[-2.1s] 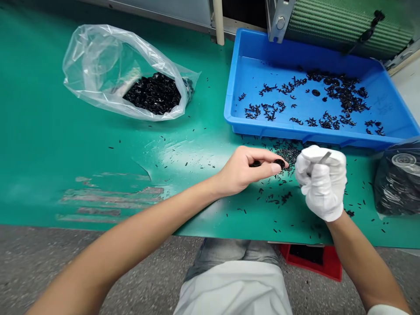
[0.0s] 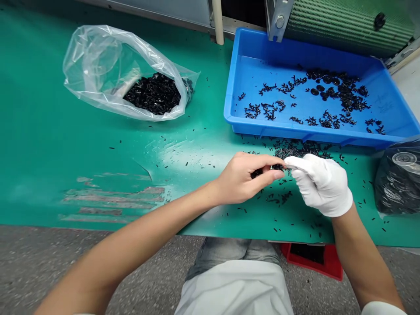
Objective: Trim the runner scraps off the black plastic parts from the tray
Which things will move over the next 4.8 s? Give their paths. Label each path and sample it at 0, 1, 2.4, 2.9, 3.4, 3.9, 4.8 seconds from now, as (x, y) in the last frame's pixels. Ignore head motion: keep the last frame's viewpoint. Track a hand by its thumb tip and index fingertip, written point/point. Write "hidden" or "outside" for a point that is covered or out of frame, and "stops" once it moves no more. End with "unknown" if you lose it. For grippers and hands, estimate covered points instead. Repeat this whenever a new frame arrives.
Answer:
thin metal trimming knife: (302, 171) (290, 173) (310, 167) (313, 153) (317, 141) (300, 179) (287, 171)
round black plastic part: hidden hidden hidden (277, 102) (273, 106) (277, 165) (270, 168)
left hand: (284, 175)/(288, 173) (277, 169)/(280, 165) (271, 124)/(268, 123) (252, 80)/(252, 95) (270, 112)/(270, 115) (271, 171)/(275, 166) (273, 171)/(263, 175)
right hand: (293, 172)/(282, 163) (282, 172)/(274, 164) (304, 141)/(293, 152) unknown

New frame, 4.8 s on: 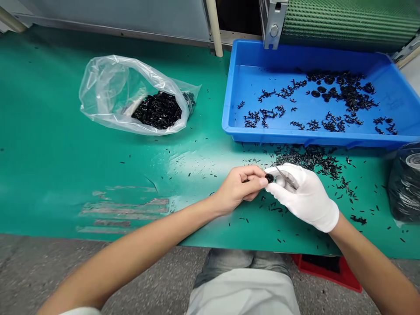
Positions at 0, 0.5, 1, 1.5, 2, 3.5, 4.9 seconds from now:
thin metal trimming knife: (287, 180) (283, 187) (284, 184) (282, 186) (276, 190) (301, 197) hidden
round black plastic part: (269, 179) (269, 187) (261, 177) (256, 179) (253, 176) hidden hidden
left hand: (272, 182)/(263, 185) (271, 191)/(264, 193) (266, 182)/(266, 181) (262, 182)/(262, 180) (257, 180)/(263, 177) (201, 95)/(204, 109) (278, 135)/(298, 119)
right hand: (267, 186)/(264, 174) (266, 194)/(264, 204) (279, 185)/(269, 178) (278, 186)/(269, 176) (265, 186)/(259, 194) (292, 163)/(283, 169) unknown

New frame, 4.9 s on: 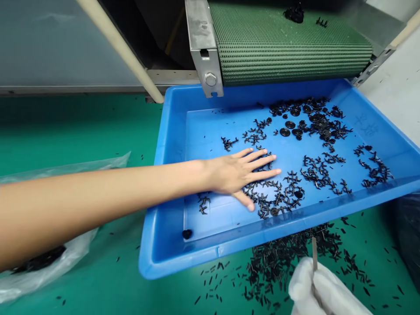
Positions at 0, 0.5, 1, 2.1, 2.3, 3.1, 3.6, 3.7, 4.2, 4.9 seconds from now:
thin metal trimming knife: hidden hidden (321, 263) (321, 286) (319, 284) (315, 285) (325, 290) outside outside hidden
handful of black runner scraps: (279, 194) (279, 194) (285, 186) (305, 190) (287, 176) (287, 170) (290, 173) (282, 170) (275, 151) hidden
left hand: (257, 210)/(278, 173) (259, 168)/(265, 131) (273, 206)/(304, 170) (307, 206)/(318, 195) (293, 185)/(299, 182) (297, 188)/(304, 167) (295, 189)/(297, 184) (292, 181)/(285, 180) (279, 153)/(278, 156) unknown

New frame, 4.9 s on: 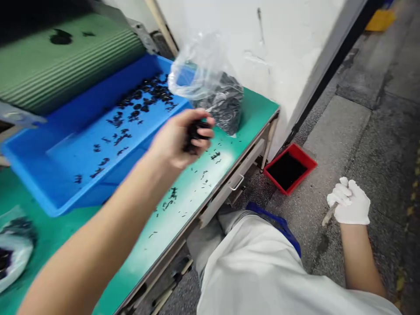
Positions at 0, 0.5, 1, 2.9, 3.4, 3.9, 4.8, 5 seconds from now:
thin metal trimming knife: (332, 210) (369, 238) (370, 233) hidden hidden (263, 174) (253, 171) (236, 180)
right hand: (349, 182)/(345, 182) (392, 216)/(389, 215) (389, 216)/(386, 214) unknown

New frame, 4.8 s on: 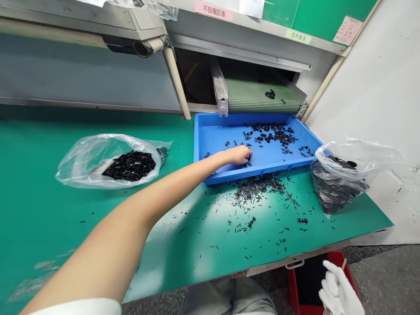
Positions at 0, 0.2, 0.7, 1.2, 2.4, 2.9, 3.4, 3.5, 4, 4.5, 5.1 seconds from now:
thin metal trimming knife: (340, 277) (329, 277) (268, 171) (233, 194) (236, 206) (230, 207) (234, 206) (234, 208) (233, 212) (229, 215) (241, 211)
round black plastic part: hidden (242, 149) (213, 165) (220, 204) (216, 205) (220, 210) (213, 207) (209, 206) (209, 208) (210, 208) (210, 204)
left hand: (248, 161)/(249, 160) (246, 159)/(246, 156) (216, 168)/(216, 164) (224, 210)/(221, 201) (216, 205)/(215, 204) (221, 212)/(225, 210) (215, 209)/(220, 205) (215, 209)/(217, 205) (215, 212)/(215, 207) (215, 210)/(215, 206) (214, 208)/(205, 204)
right hand: (333, 271)/(324, 263) (334, 252)/(322, 244) (259, 169)/(260, 162) (225, 200)/(222, 196) (225, 205)/(225, 191) (222, 213)/(216, 208) (232, 209)/(220, 203) (232, 209)/(222, 203) (231, 213)/(221, 204) (230, 215)/(220, 205) (234, 192)/(226, 200)

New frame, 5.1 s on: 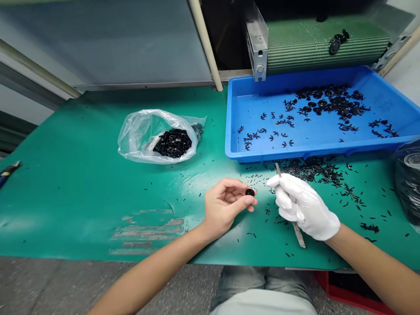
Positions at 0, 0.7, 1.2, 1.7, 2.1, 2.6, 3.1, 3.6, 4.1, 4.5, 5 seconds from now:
thin metal trimming knife: (289, 207) (280, 209) (284, 207) (289, 207) (301, 174) (288, 191) (281, 190) (285, 191) (278, 202) (279, 202) (274, 205)
round black plastic part: hidden hidden hidden hidden (268, 164) (273, 190) (268, 190) (263, 195) (257, 201) (257, 198) (253, 192)
left hand: (256, 199)/(243, 190) (244, 140)/(236, 145) (257, 155)/(259, 156) (246, 152)/(246, 154) (272, 159)/(274, 150) (271, 189)/(270, 188) (268, 189)/(260, 198) (271, 200)/(272, 206) (267, 206)/(274, 203) (266, 203)/(273, 201) (256, 198)/(264, 191)
right hand: (279, 181)/(268, 188) (268, 188)/(257, 198) (271, 185)/(259, 194) (274, 184)/(261, 195) (282, 181)/(276, 164) (271, 196)/(265, 192) (266, 198)/(263, 186) (277, 198)/(262, 188) (281, 206)/(262, 186) (283, 202)/(264, 185) (265, 204)/(254, 210)

